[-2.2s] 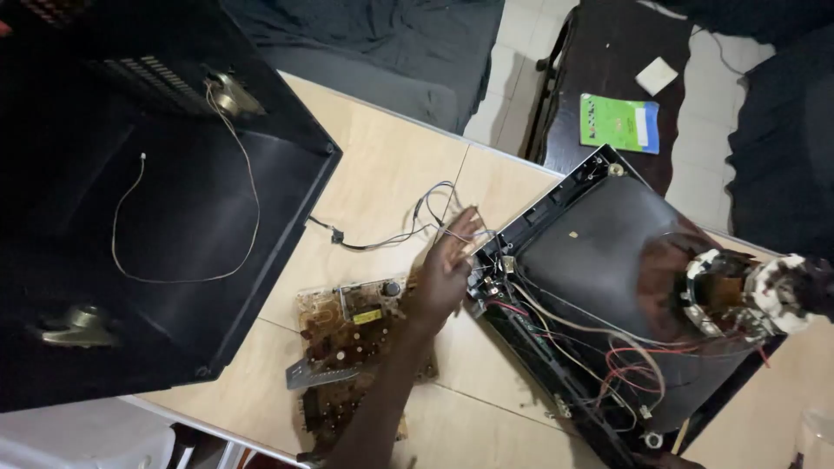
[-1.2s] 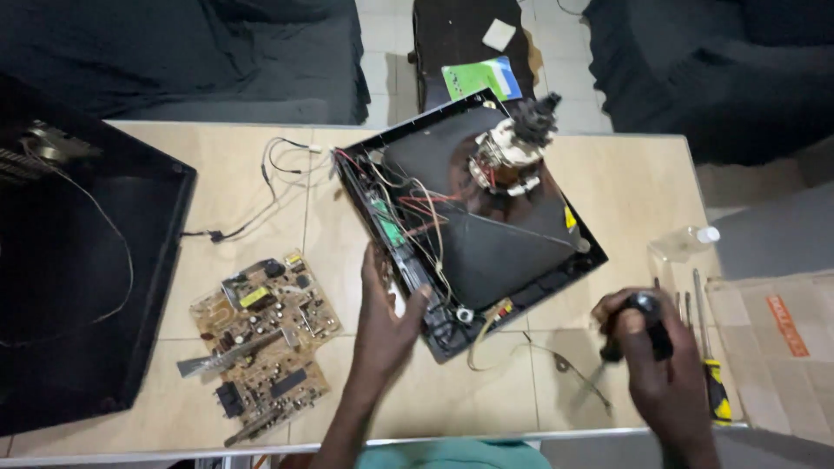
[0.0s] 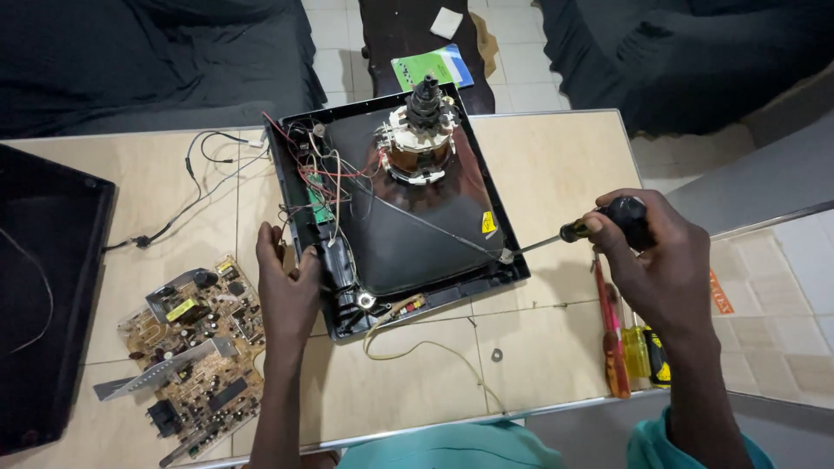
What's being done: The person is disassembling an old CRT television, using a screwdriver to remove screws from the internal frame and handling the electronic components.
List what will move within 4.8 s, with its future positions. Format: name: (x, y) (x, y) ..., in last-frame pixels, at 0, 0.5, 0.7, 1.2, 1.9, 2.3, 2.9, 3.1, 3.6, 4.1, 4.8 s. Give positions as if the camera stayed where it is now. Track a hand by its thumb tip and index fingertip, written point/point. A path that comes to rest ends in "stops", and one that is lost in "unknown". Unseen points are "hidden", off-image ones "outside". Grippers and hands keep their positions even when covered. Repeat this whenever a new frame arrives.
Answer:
black-handled screwdriver: (586, 228) (578, 225) (563, 227) (552, 226) (544, 251) (551, 243) hidden hidden hidden hidden hidden
metal washer: (496, 354) (496, 354) (496, 354) (496, 354) (496, 354) (496, 354) (496, 354) (496, 354) (496, 354) (496, 354) (537, 318)
left hand: (309, 250)/(263, 222) (310, 251)/(264, 221) (311, 252)/(267, 219) (315, 253)/(269, 215) (304, 263)/(251, 246) (491, 391)/(482, 323) (568, 346)/(563, 286) (558, 317)/(571, 281) (483, 390)/(487, 382) (499, 376)/(509, 363) (505, 344)/(514, 346)
right hand: (592, 218)/(602, 207) (578, 218)/(590, 208) (564, 237)/(575, 197) (563, 235)/(579, 218) (631, 264)/(590, 272) (630, 260)/(592, 269) (623, 254)/(601, 264) (627, 258)/(599, 261) (633, 246)/(604, 251) (653, 246)/(620, 245) (652, 252)/(624, 251)

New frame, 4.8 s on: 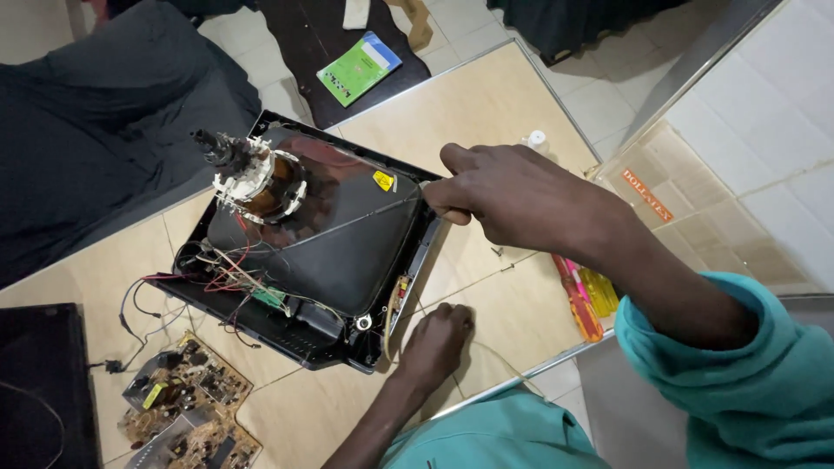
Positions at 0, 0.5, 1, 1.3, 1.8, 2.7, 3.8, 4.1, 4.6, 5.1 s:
CRT tube in black front frame: (306, 242) (306, 242) (305, 245) (317, 243) (318, 240) (325, 237) (299, 236) stops
black-handled screwdriver: hidden hidden (437, 223) (429, 214) (413, 263) (396, 261) (404, 227) (413, 230) (422, 218) (404, 234)
metal washer: (490, 289) (507, 256) stops
left hand: (454, 330)/(465, 330) (493, 268)/(497, 246) (410, 324)/(420, 284) (379, 348)/(394, 302) (408, 319)/(413, 302) (406, 329)/(411, 305) (390, 269)/(388, 236) (409, 245)/(421, 250) (402, 252)/(414, 242) (404, 249)/(406, 219)
right hand: (512, 206)/(475, 219) (504, 215)/(470, 217) (457, 232)/(443, 238) (446, 229)/(423, 210) (397, 278)/(419, 246) (417, 240)/(424, 241) (365, 221)/(395, 230) (356, 222)/(383, 230) (392, 214)/(423, 197) (380, 257)/(360, 233)

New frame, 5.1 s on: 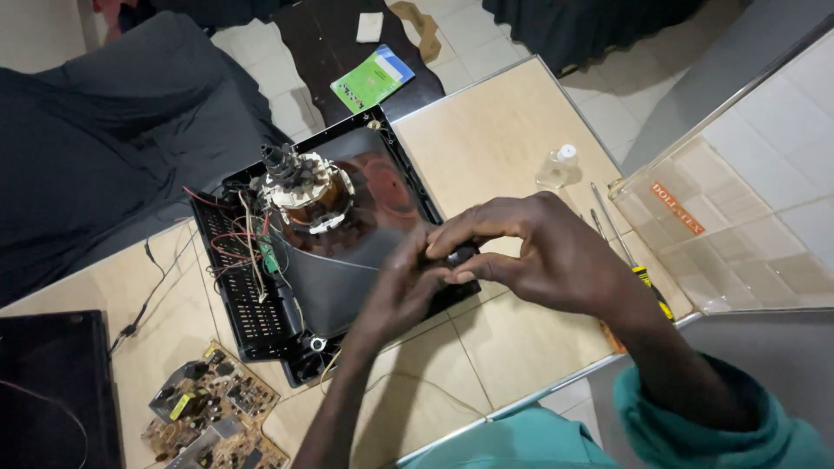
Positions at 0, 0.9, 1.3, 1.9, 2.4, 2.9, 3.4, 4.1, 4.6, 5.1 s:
black-handled screwdriver: (460, 253) (451, 243) (447, 235) (437, 252) (456, 233) (454, 243) (456, 236) (441, 256) (444, 247) (444, 244)
left hand: (452, 266)/(452, 237) (449, 259)/(457, 244) (455, 241)/(465, 206) (445, 265)/(438, 250) (463, 250)/(467, 243) (460, 258)/(448, 226) (464, 250)/(447, 241) (462, 256)/(434, 256) (452, 255)/(455, 240) (445, 251)/(462, 226)
right hand: (449, 277)/(428, 253) (435, 242)/(435, 224) (460, 228)/(440, 247) (426, 270)/(414, 243) (459, 243)/(434, 215) (447, 256)/(425, 224) (432, 260)/(434, 215) (431, 276)/(415, 240) (445, 263)/(414, 233) (444, 259)/(416, 229)

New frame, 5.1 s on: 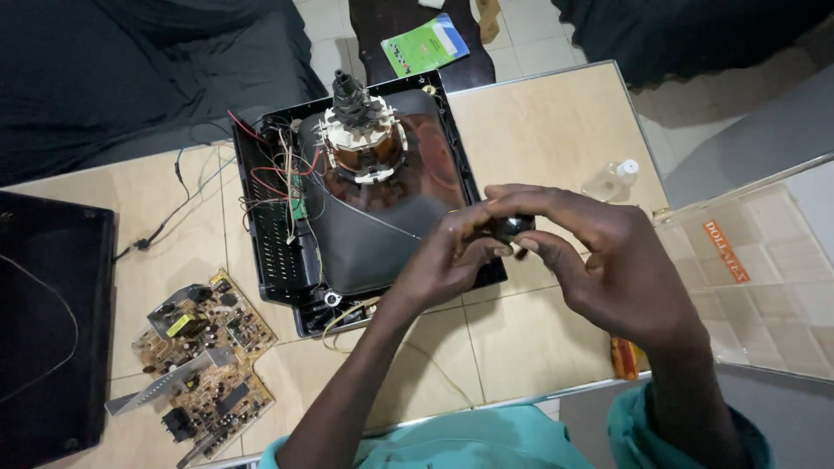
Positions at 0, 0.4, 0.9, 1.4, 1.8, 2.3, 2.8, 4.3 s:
black-handled screwdriver: (509, 228) (526, 229) (524, 239) (499, 220) (509, 223) (501, 224) (503, 226) (491, 229)
left hand: (501, 236)/(524, 215) (524, 250)/(499, 236) (505, 245)/(487, 238) (514, 247)/(490, 231) (494, 235)/(503, 226) (506, 249)/(499, 231) (516, 249)/(496, 231) (504, 252)/(496, 213)
right hand: (519, 242)/(493, 205) (504, 247)/(516, 198) (492, 242)/(505, 215) (503, 245)/(512, 219) (513, 247)/(506, 202) (503, 248)/(505, 217) (497, 252)/(512, 222) (495, 264)/(498, 260)

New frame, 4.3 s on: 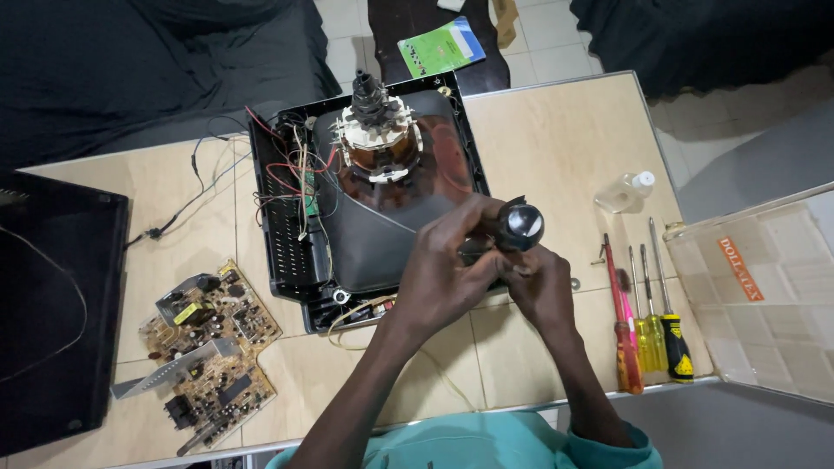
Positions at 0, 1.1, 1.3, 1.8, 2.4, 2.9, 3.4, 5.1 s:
CRT tube in black front frame: (379, 203) (379, 203) (379, 203) (379, 203) (379, 203) (382, 216) (366, 222) (384, 211)
black-handled screwdriver: (508, 231) (445, 281) (441, 317) (452, 345) (608, 313) (538, 287) (542, 291) hidden
left hand: (520, 254)/(514, 215) (472, 305)/(457, 274) (464, 338)/(450, 309) (469, 363)/(465, 337) (265, 297)/(250, 276) (303, 299)/(295, 289) (237, 299)/(238, 284) (306, 302)/(305, 263)
right hand: (507, 266)/(509, 262) (597, 292)/(587, 277) (596, 293)/(581, 275) (551, 339)/(538, 307) (582, 313)/(570, 328) (515, 268)/(511, 289) (511, 286)/(507, 295) unknown

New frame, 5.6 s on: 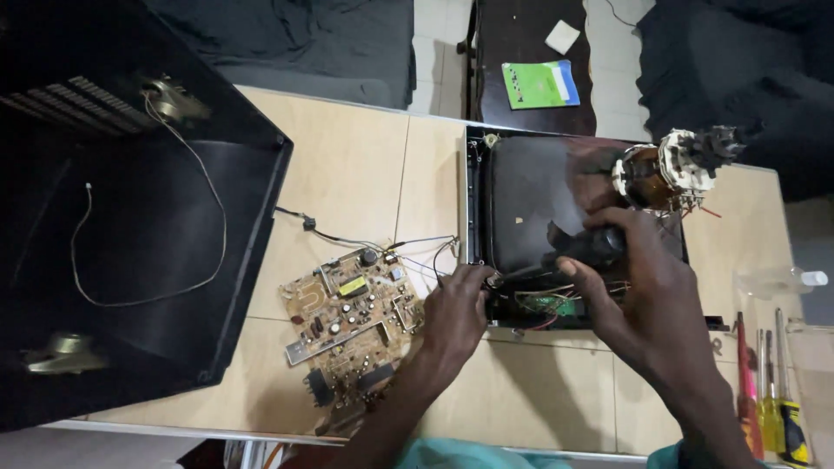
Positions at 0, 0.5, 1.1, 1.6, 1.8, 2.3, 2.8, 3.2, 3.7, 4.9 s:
black-handled screwdriver: (576, 250) (576, 256) (527, 259) (554, 271) (533, 277) (539, 275) (545, 274) (574, 282) (556, 272) (564, 268)
left hand: (479, 298)/(494, 271) (480, 295)/(493, 275) (474, 308)/(493, 278) (482, 300)/(493, 281) (477, 302)/(491, 278) (523, 296)/(545, 248) (530, 295)/(558, 282) (585, 299)/(544, 280) (525, 277)/(551, 248) (539, 271)/(569, 236)
right hand: (569, 265)/(594, 226) (580, 273)/(584, 236) (541, 262)/(558, 253) (559, 262)/(562, 221) (546, 268)/(575, 273) (501, 299)/(520, 294) (554, 260)/(611, 255) (549, 314)/(568, 289) (603, 298)/(590, 316) (589, 281)/(571, 252)

